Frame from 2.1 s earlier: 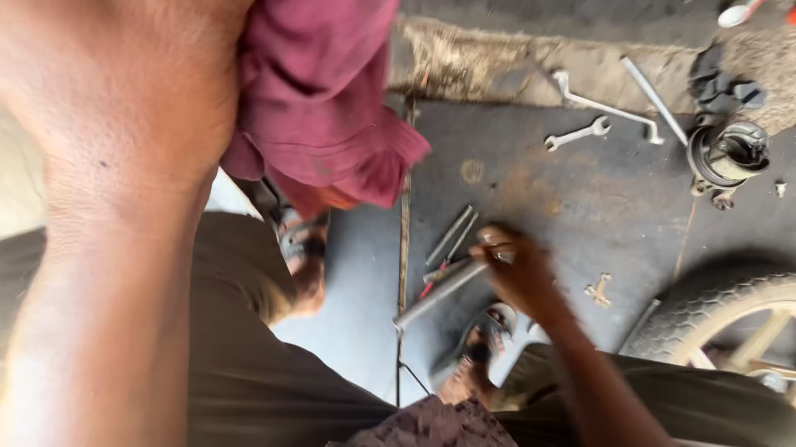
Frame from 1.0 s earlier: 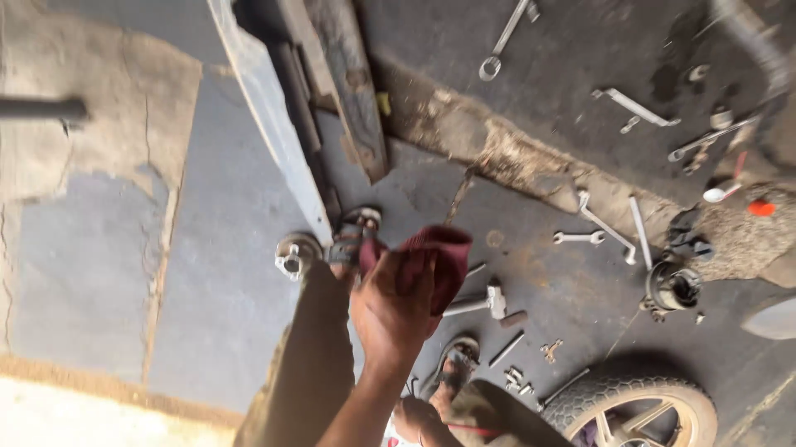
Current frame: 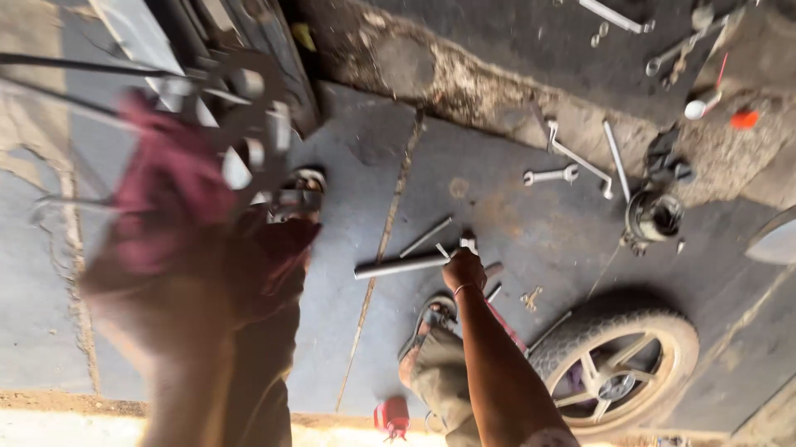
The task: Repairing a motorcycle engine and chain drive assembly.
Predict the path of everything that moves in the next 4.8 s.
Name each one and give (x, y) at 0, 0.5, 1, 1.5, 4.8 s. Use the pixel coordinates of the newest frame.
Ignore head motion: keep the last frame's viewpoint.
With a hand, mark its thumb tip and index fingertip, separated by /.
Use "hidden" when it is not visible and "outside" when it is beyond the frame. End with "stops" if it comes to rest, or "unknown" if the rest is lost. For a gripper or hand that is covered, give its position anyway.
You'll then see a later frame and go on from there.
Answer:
maroon cloth rag: (180, 199) (147, 212) (188, 206) (286, 265) outside
sprocket stool with rebar legs: (230, 130) (221, 160) (261, 153) (211, 290) hidden
thin red-handled screwdriver: (500, 320) (473, 337) (446, 352) (421, 367) hidden
flat steel hacksaw blade: hidden hidden (413, 262) (441, 312) hidden
metal-handled hammer: (417, 262) (417, 262) (423, 290) (475, 335) (475, 335)
left hand: (229, 214)/(212, 211) (187, 219)/(162, 201) (232, 220)/(218, 218) (257, 323)/(248, 321) unknown
right hand: (448, 259)/(451, 250) (452, 268)/(452, 245) (427, 275)/(421, 269) (452, 302)/(458, 309) unknown

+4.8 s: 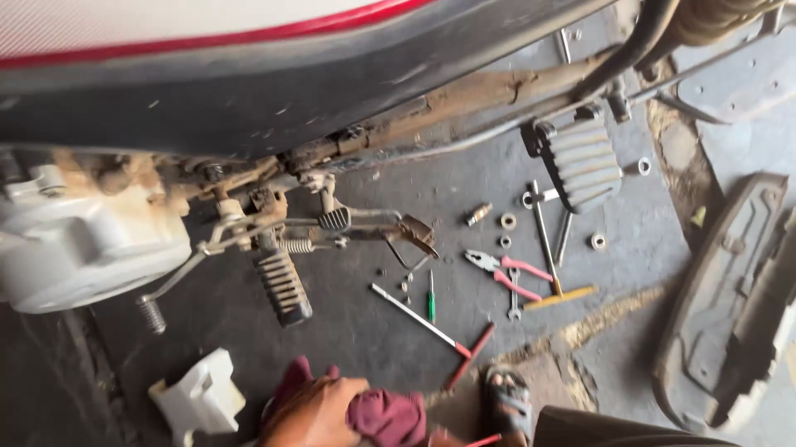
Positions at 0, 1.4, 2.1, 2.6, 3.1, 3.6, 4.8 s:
maroon cloth rag: (373, 410) (386, 334) stops
flat steel hacksaw blade: hidden (411, 261) (490, 65) (477, 113) (496, 98) (513, 80) (562, 25)
left hand: (356, 405)/(355, 370) (352, 289)/(362, 296) (356, 222)/(342, 210) (355, 193)/(350, 177) (355, 192)/(347, 182) (356, 192)/(346, 184) (354, 190)/(344, 190)

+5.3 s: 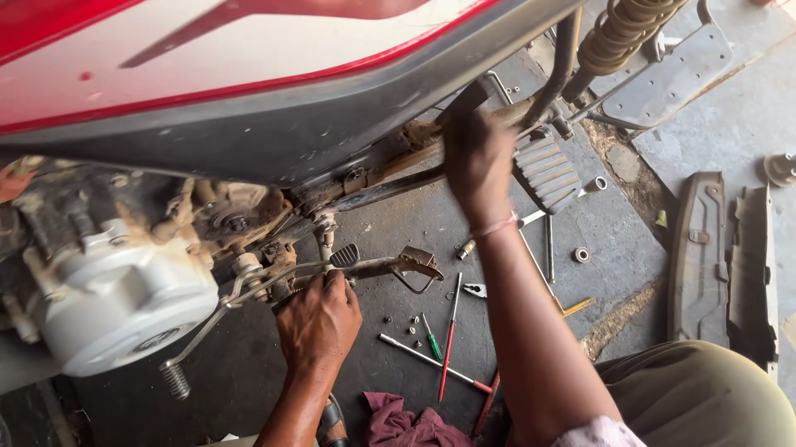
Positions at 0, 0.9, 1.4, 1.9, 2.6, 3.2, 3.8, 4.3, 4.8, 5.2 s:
flat steel hacksaw blade: (458, 109) (422, 199) (455, 144) (430, 129) (422, 118) (435, 111) (427, 139) (422, 127) (443, 154) (467, 116)
right hand: (450, 117)/(454, 124) (451, 156)/(441, 146) (443, 153)/(430, 143) (428, 137)/(423, 130) (433, 118)/(419, 120) (440, 112)/(432, 108) (436, 119)/(425, 116) (437, 128)/(432, 122) (436, 161)/(428, 154) (455, 114)/(530, 77)

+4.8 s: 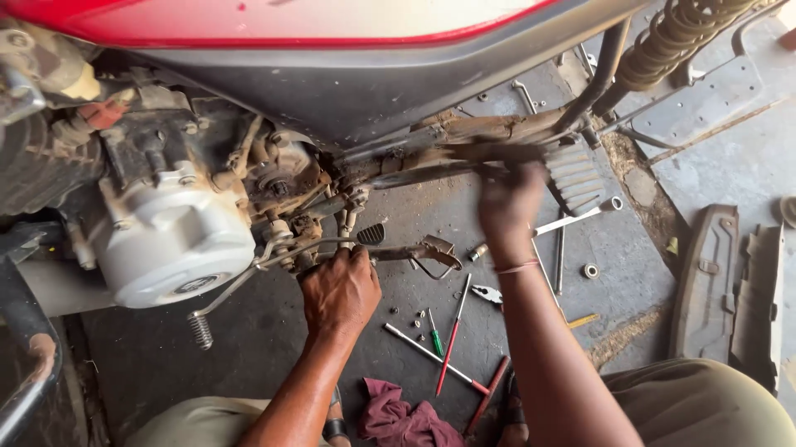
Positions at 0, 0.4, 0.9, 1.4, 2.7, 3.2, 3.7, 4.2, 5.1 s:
flat steel hacksaw blade: (485, 153) (511, 121) (491, 125) (472, 126) (475, 107) (439, 118) (399, 136) (437, 120) (403, 135)
right hand: (477, 158)/(471, 151) (500, 118)/(576, 92) (471, 125)/(536, 86) (483, 121)/(547, 90) (460, 105)/(527, 70) (430, 115)/(506, 67) (418, 121)/(449, 68) (442, 112)/(514, 61) (436, 118)/(456, 67)

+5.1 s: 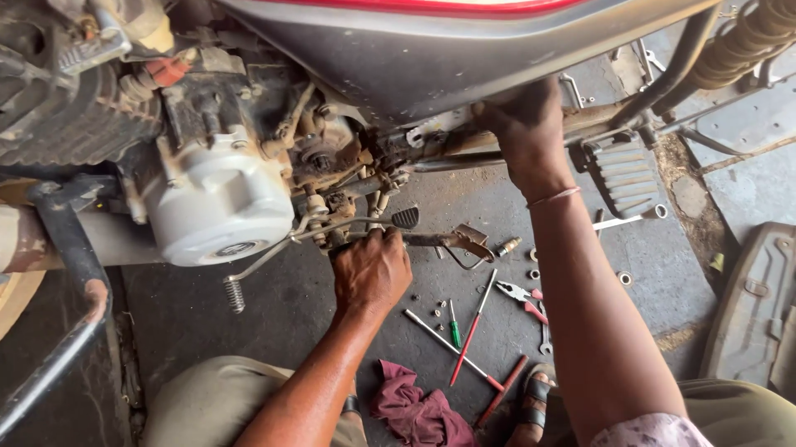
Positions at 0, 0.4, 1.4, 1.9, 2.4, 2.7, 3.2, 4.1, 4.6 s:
flat steel hacksaw blade: (450, 123) (489, 113) (482, 135) (479, 114) (458, 124) (450, 125) (440, 172) (459, 175) (449, 150)
left hand: (399, 248)/(388, 242) (400, 244)/(389, 235) (392, 226)/(380, 208) (360, 165)/(362, 143) (347, 156)/(358, 147) (343, 155)/(354, 147) (350, 149)/(360, 141) (381, 157)/(390, 157) (357, 150)/(376, 150)
right hand: (487, 109)/(516, 56) (490, 112)/(539, 51) (489, 122)/(548, 105) (499, 101)/(550, 74) (467, 120)/(540, 86) (463, 114)/(511, 98) (458, 153)/(477, 149) (476, 189)/(477, 181) (474, 161)/(463, 148)

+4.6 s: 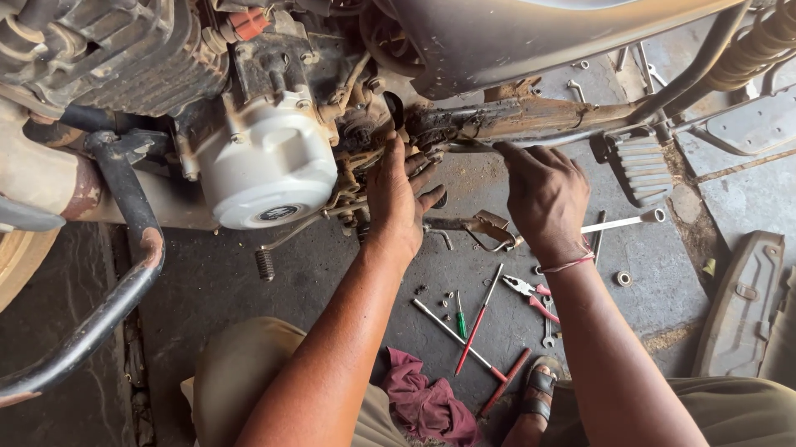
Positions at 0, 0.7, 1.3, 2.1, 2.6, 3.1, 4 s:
flat steel hacksaw blade: (485, 145) (473, 121) (487, 135) (476, 129) (474, 140) (488, 117) (479, 157)
right hand: (510, 158)/(500, 144) (497, 127)/(476, 125) (527, 130)/(505, 131) (496, 131)/(488, 133) (499, 137)/(498, 142) (507, 123)/(504, 114) (481, 166)/(483, 159)

